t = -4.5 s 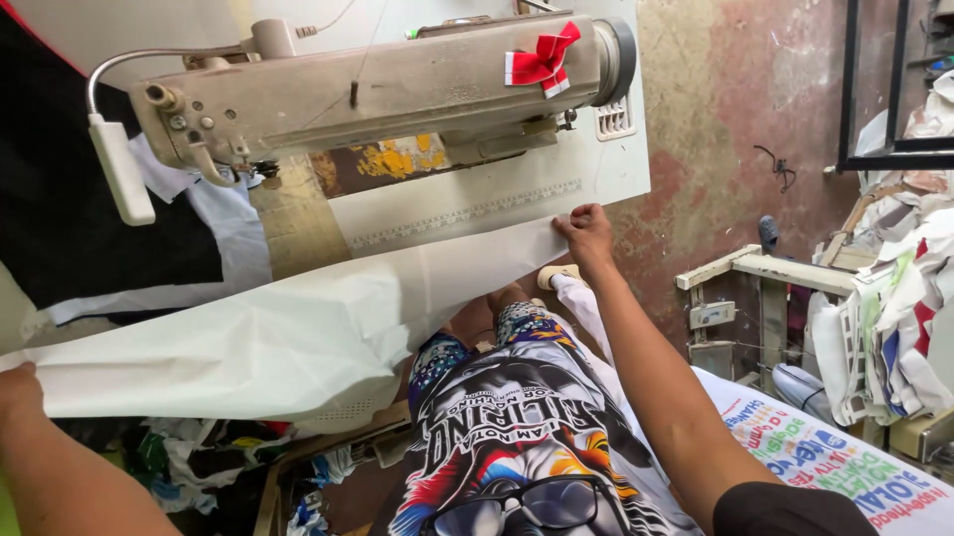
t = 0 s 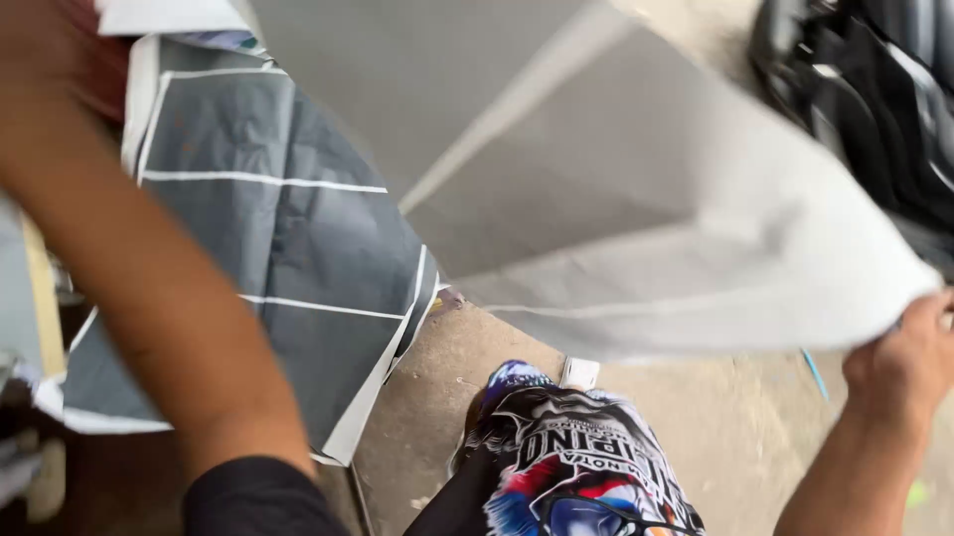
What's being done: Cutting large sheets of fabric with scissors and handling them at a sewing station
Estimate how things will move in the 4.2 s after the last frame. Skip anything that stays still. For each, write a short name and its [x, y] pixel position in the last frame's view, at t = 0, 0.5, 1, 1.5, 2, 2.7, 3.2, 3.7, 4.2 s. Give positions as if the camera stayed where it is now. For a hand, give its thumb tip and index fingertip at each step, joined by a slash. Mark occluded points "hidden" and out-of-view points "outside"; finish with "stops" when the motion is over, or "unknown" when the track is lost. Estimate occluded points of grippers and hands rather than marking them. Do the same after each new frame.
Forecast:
large black-handled scissors: hidden [363, 35] [363, 35] [350, 55] [453, 57] [472, 191] [461, 190] [428, 214] [401, 240]
grey striped sheet with white back: [611, 194] [189, 156] [286, 207] [312, 186] [331, 180] [347, 173] [347, 180] [335, 178] [322, 177]
right hand: [902, 277]/[890, 252] outside [380, 42]/[383, 40] [378, 74]/[375, 67] [502, 64]/[489, 71] [508, 197]/[510, 208] [514, 198]/[508, 206] [466, 225]/[470, 231] [431, 255]/[443, 257]

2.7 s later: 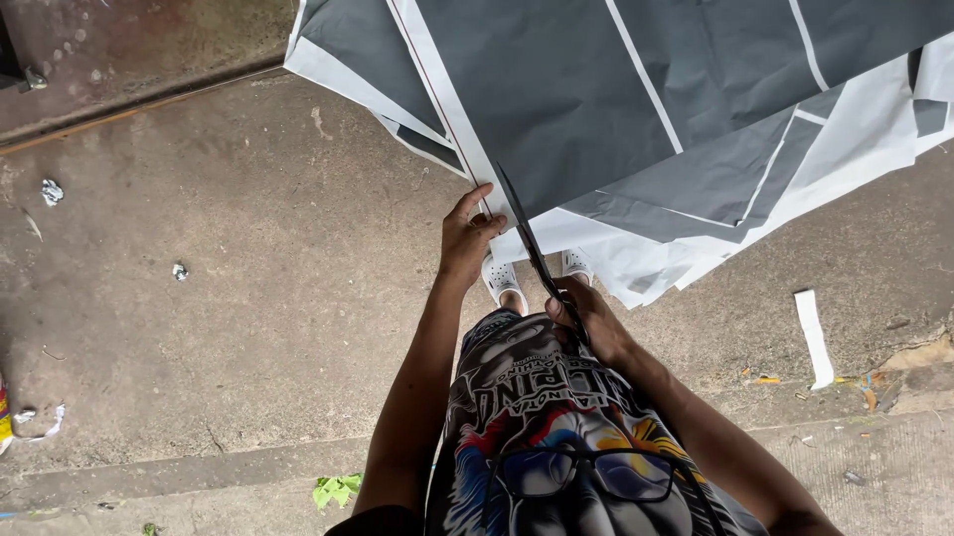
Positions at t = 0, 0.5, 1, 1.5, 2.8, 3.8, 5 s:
large black-handled scissors: [540, 265] [540, 255] [519, 208] [500, 165] [421, 36] [642, 153] outside
grey striped sheet with white back: [656, 74] [646, 73] [648, 59] [652, 40] [639, 18] [619, 17] [592, 70]
wide white edge strip: hidden hidden [444, 112] [444, 119] [453, 141] [446, 288] hidden
left hand: [507, 219]/[492, 183] [509, 223]/[492, 188] [515, 234]/[495, 197] [524, 251]/[504, 216] [536, 286]/[517, 250] [464, 244]/[457, 237] [365, 183]/[333, 181]
right hand: [546, 294]/[545, 286] [541, 302]/[543, 287] [521, 240]/[524, 238] [499, 189]/[502, 200] [417, 54]/[436, 77] [611, 218]/[629, 185] [918, 107]/outside

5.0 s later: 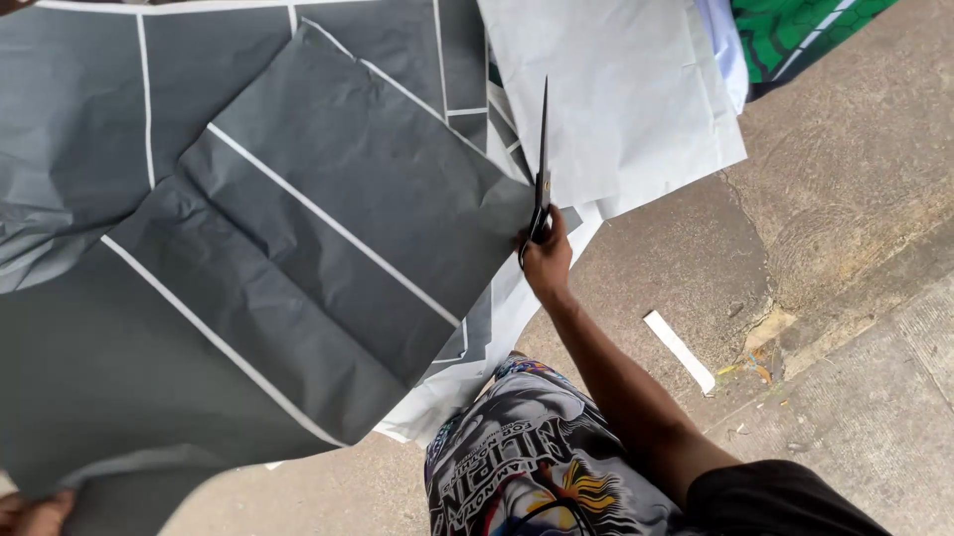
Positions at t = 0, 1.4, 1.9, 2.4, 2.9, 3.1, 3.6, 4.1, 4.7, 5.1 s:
large black-handled scissors: [543, 182] [696, 157] [707, 153] [574, 130] [507, 191] [645, 195] [726, 128] [723, 83] [515, 319] [436, 403]
grey striped sheet with white back: [276, 283] [255, 267] stops
grey striped sheet with white back: [619, 97] [619, 97] [607, 106] [644, 102] [524, 124] [463, 142] [469, 149] [473, 165] [462, 195] [456, 215]
left hand: [74, 472]/[35, 487] [279, 336]/[241, 338] [345, 308]/[327, 299] [509, 230]/[462, 190] [389, 227]/[351, 261] [362, 293]/[351, 292] [376, 309]/[371, 306] [375, 322]/[367, 321] [367, 330]/[352, 321] [360, 334]/[351, 323]
right hand: [523, 236]/[545, 204] [653, 175]/[669, 182] [663, 158]/[674, 170] [541, 175]/[569, 150] [491, 243]/[501, 216] [609, 220]/[633, 217] [711, 124]/[705, 117] [693, 95]/[710, 81] [509, 380]/[516, 341] [446, 443]/[445, 442]

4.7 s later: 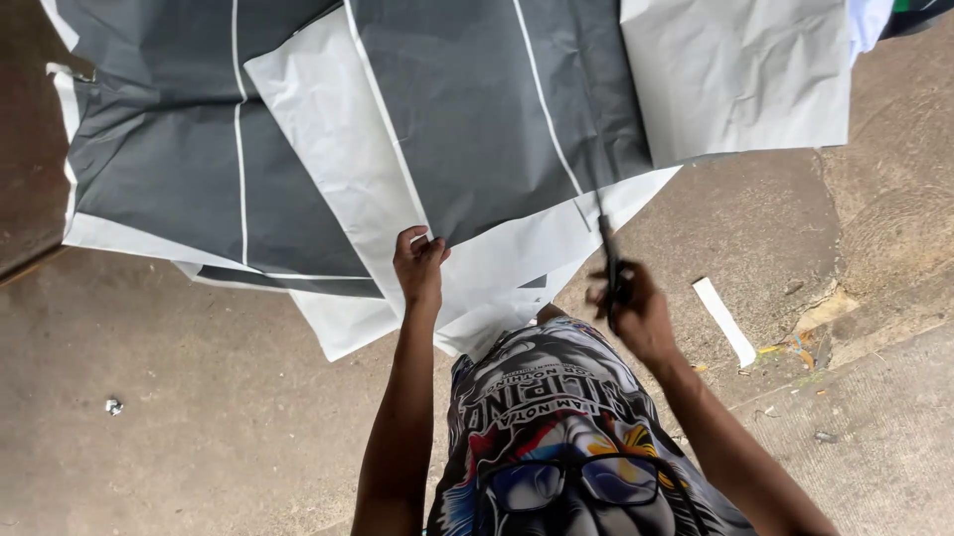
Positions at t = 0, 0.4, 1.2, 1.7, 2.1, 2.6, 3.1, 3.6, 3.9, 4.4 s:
large black-handled scissors: [607, 238] [516, 312] [488, 328] [459, 310] [454, 309] [427, 240] [405, 171] [378, 108] [366, 88] [364, 81]
grey striped sheet with white back: [574, 97] [568, 114] [568, 138] [565, 144] [565, 143] [566, 128] [562, 103] [554, 87] [553, 78] [550, 80]
left hand: [441, 241]/[427, 231] [434, 244]/[426, 233] [430, 246]/[422, 236] [434, 251]/[427, 242] [434, 251]/[428, 242] [433, 259]/[426, 248] [436, 271]/[430, 258] [441, 279]/[435, 266] [442, 275]/[440, 266] [449, 280]/[447, 270]
right hand: [592, 299]/[603, 262] [527, 348]/[518, 352] [506, 366]/[508, 380] [461, 340]/[470, 360] [453, 350]/[462, 357] [423, 271]/[438, 291] [402, 196]/[422, 218] [371, 115]/[390, 144] [367, 85]/[379, 125] [357, 74]/[384, 110]

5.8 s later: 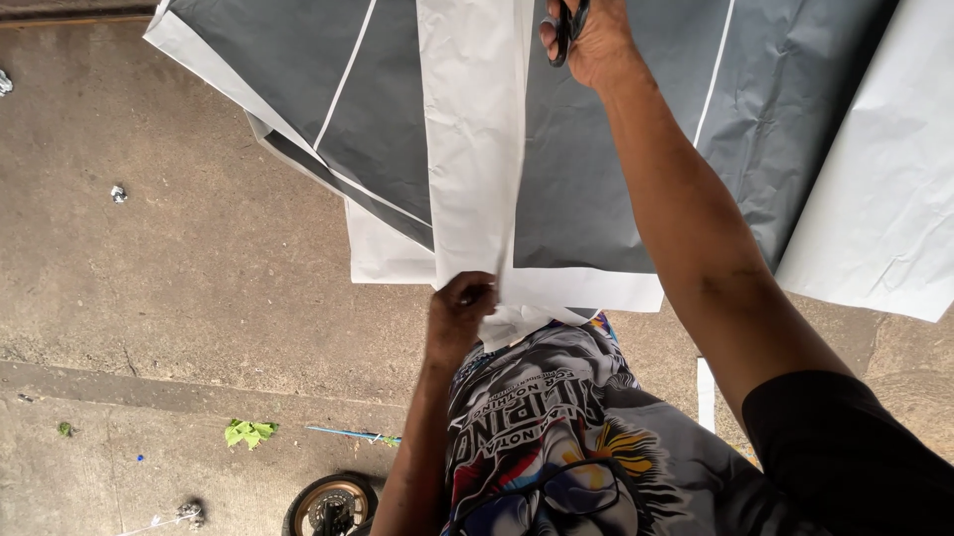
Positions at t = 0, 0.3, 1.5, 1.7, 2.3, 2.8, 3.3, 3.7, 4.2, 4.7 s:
large black-handled scissors: [566, 22] [583, 81] [866, 340] [890, 393] [912, 421] [887, 451] [870, 415] [837, 444] [747, 476] [744, 452]
grey striped sheet with white back: [473, 149] [473, 149] [473, 149] [473, 149] [473, 149] [506, 123] [719, 175] outside outside outside
grey striped sheet with white back: [760, 149] [760, 149] outside outside outside outside outside outside outside hidden
thin white edge strip: [517, 164] [358, 209] hidden hidden hidden hidden hidden hidden hidden hidden
left hand: [495, 294]/[496, 281] [340, 346]/[334, 331] outside outside [832, 202]/[808, 144] [472, 220]/[411, 235] [733, 203]/[697, 160] outside [804, 229]/[798, 221] [788, 186]/[748, 156]
right hand: outside [553, 103]/[583, 111] [821, 371]/[847, 374] [859, 407]/[876, 405] [874, 452]/[876, 454] [849, 473]/[853, 488] [839, 446]/[848, 454] [804, 466]/[810, 479] [730, 491]/[728, 502] [730, 471]/[730, 479]

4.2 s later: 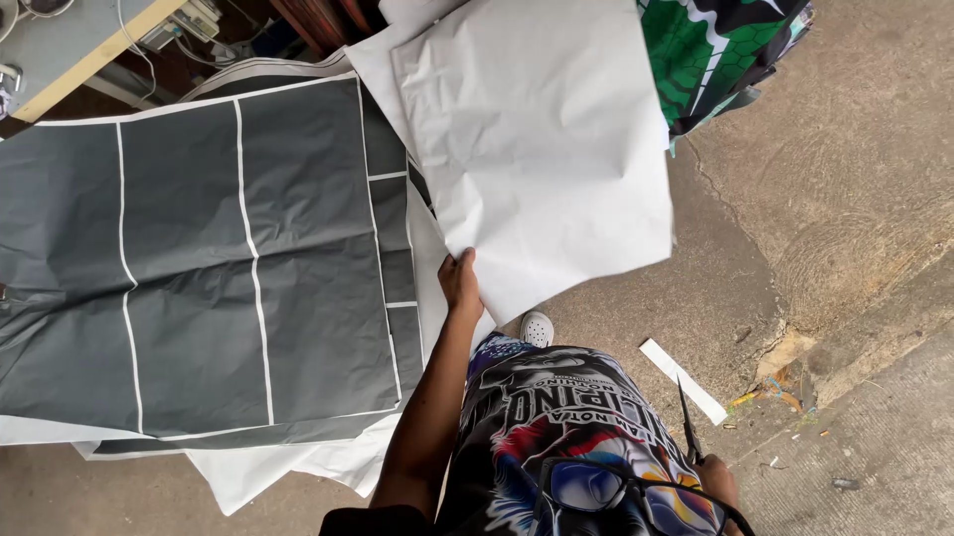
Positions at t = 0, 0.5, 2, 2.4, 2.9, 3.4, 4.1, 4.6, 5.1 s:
large black-handled scissors: [690, 433] [683, 412] [364, 327] [375, 295] [434, 172] [325, 266] [239, 326] [282, 324] [419, 343]
grey striped sheet with white back: [537, 149] [493, 135] stops
creased grey striped sheet with ragged white edge: [194, 268] [194, 268] [196, 342] [220, 352] [276, 299] [321, 279] [308, 279] [309, 282] [312, 294]
left hand: [471, 251]/[473, 246] [455, 229]/[426, 226] [260, 466]/[252, 462] [350, 441]/[343, 431] [268, 458]/[259, 459] [360, 424]/[358, 422] [365, 428]/[374, 428] [285, 496]/[290, 501] [241, 485]/[213, 502]
right hand: [684, 460]/[697, 470] [683, 438]/[695, 445] [373, 364]/[376, 372] [380, 352]/[390, 323] [468, 216]/[468, 193] [363, 303]/[352, 276] [277, 343]/[260, 312] [317, 349]/[306, 321] [431, 395]/[442, 362]

